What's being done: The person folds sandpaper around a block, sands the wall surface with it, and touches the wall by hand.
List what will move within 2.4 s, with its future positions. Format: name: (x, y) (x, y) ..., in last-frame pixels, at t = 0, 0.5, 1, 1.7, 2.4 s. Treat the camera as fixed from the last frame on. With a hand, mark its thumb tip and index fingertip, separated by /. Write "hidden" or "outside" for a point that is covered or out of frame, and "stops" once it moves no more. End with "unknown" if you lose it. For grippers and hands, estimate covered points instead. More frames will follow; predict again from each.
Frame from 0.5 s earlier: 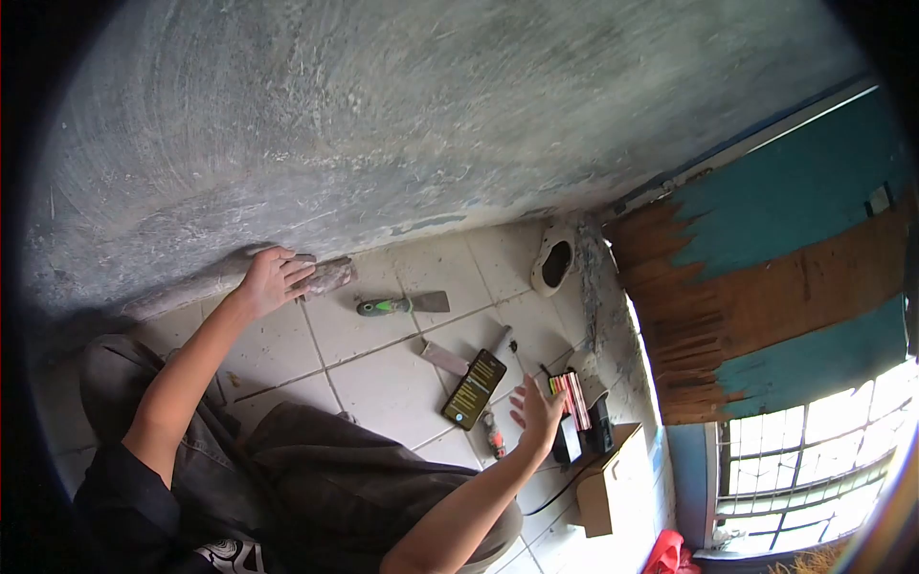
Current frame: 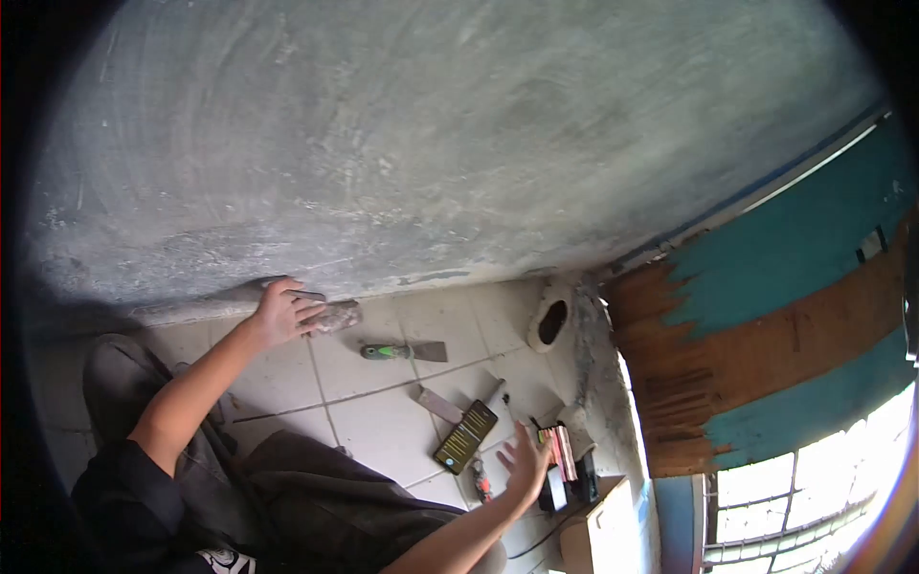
left hand: (302, 287)/(317, 294) (298, 281)/(311, 294) (300, 271)/(307, 292) (291, 266)/(310, 293) (308, 294)/(316, 306)
right hand: (518, 425)/(543, 431) (564, 433)/(556, 425) (570, 426)/(566, 422) (563, 421)/(563, 411) (543, 412)/(546, 407)

